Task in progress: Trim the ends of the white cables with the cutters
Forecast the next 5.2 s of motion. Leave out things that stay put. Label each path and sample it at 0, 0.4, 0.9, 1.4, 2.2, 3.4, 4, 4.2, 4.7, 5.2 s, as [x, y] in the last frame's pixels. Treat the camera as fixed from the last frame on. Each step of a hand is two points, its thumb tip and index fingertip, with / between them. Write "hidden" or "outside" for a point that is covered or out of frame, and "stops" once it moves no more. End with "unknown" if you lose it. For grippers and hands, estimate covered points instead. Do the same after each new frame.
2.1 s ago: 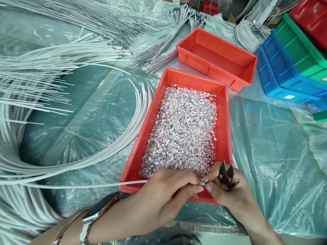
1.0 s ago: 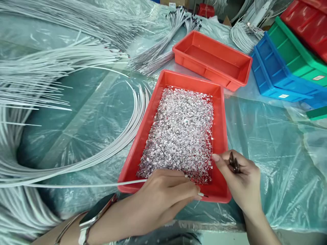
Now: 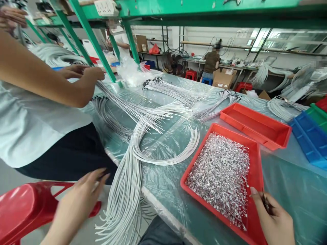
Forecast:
small dark cutters: [266, 203] [269, 203] [274, 204] [270, 201] [268, 208] [251, 200] [250, 198] [249, 200] [269, 207] [271, 209]
white cable: hidden hidden hidden [171, 167] [177, 173] [178, 174] stops
left hand: [124, 170]/[125, 169] [203, 146]/[201, 143] [204, 144]/[201, 141] [241, 179]/[236, 192] [244, 192]/[244, 199] [243, 195]/[243, 200] [243, 196]/[247, 197] [240, 195]/[244, 196] [243, 192]/[242, 199] [245, 196]/[244, 203]
right hand: [252, 193]/[255, 201] [255, 190]/[257, 203] [261, 188]/[263, 204] [257, 187]/[261, 203] [253, 196]/[252, 201] [253, 197]/[240, 192] [252, 198]/[244, 189] [250, 200]/[244, 191] [248, 198]/[245, 195] [248, 201]/[247, 206]

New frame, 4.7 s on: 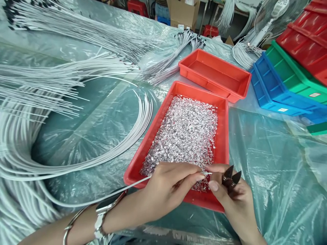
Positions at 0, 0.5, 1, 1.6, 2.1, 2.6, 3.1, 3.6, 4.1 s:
white cable: [77, 206] [80, 203] [79, 202] [79, 201] [80, 200] [81, 199] [83, 196] [85, 194] [86, 193]
left hand: [201, 175]/[201, 182] [203, 180]/[203, 184] [205, 181]/[206, 185] [203, 178]/[202, 187] [204, 182]/[201, 187] [204, 177]/[201, 190] [204, 178]/[203, 193] [205, 180]/[202, 197] [207, 192]/[198, 207]
right hand: [208, 178]/[205, 172] [208, 180]/[207, 184] [210, 182]/[212, 185] [207, 177]/[208, 182] [208, 176]/[206, 183] [207, 176]/[205, 185] [207, 177]/[208, 186] [207, 180]/[208, 188] [207, 187]/[207, 193]

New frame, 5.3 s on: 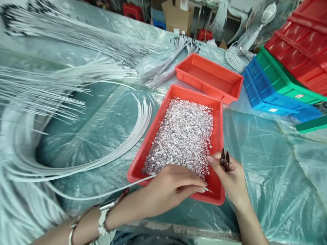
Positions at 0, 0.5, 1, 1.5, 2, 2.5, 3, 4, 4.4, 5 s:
small dark cutters: [225, 163] [227, 165] [223, 162] [223, 162] [225, 170] [224, 175] [213, 177] [209, 182] [209, 182] [212, 183]
white cable: hidden hidden hidden hidden [50, 208] [74, 194] [88, 188] [95, 188] [97, 186] [95, 188]
right hand: [210, 158]/[214, 167] [211, 163]/[214, 168] [210, 159]/[206, 159] [212, 158]/[205, 160] [214, 162]/[206, 167] [211, 171]/[204, 174] [211, 178]/[195, 175] [207, 183]/[196, 175] [207, 184]/[195, 176] [215, 182]/[200, 175]

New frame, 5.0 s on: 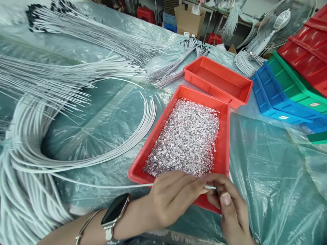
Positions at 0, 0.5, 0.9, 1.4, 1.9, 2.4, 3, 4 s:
small dark cutters: [217, 191] [214, 187] [212, 187] [211, 188] [215, 177] [229, 189] [230, 191] [226, 192]
white cable: [95, 186] [96, 184] [98, 182] [97, 186] [99, 186] [99, 186] [99, 186] [101, 182]
right hand: [221, 190]/[205, 181] [218, 183]/[201, 183] [213, 185]/[197, 182] [208, 186]/[199, 179] [214, 177]/[204, 172] [206, 188]/[205, 190] [205, 190]/[208, 197] [204, 191]/[202, 195]

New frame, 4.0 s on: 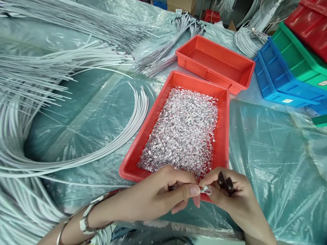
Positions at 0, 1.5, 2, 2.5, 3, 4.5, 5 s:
small dark cutters: [225, 184] [227, 163] [227, 162] [226, 164] [221, 174] [216, 180] [207, 176]
white cable: [84, 184] [51, 239] hidden hidden hidden hidden hidden
white cable: hidden hidden hidden hidden [39, 193] [56, 173] [67, 170]
left hand: [200, 189]/[199, 214] [2, 140]/[21, 150] [152, 107]/[147, 102] [153, 106]/[149, 102] [186, 133]/[178, 141] [196, 171]/[195, 176] [194, 170]/[189, 185]
right hand: [201, 184]/[199, 189] [210, 159]/[212, 164] [214, 158]/[212, 164] [213, 158]/[213, 168] [206, 164]/[211, 177] [199, 177]/[196, 181] [207, 174]/[202, 189]

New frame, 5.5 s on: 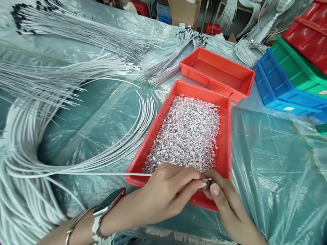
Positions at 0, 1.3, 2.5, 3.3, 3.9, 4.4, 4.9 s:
small dark cutters: [208, 184] [224, 185] [229, 183] [224, 184] [208, 182] stops
white cable: [87, 174] [93, 173] [97, 172] [98, 172] [98, 172] [97, 172] [101, 172]
left hand: [202, 181]/[199, 187] [199, 185]/[197, 189] [201, 185]/[193, 197] [200, 180]/[195, 192] [198, 180]/[195, 192] [199, 181]/[195, 191] [197, 187]/[194, 197]
right hand: [210, 183]/[193, 190] [212, 189]/[203, 178] [202, 186]/[205, 193] [203, 184]/[203, 176] [204, 185]/[191, 169] [206, 188]/[197, 172] [205, 187]/[195, 173]

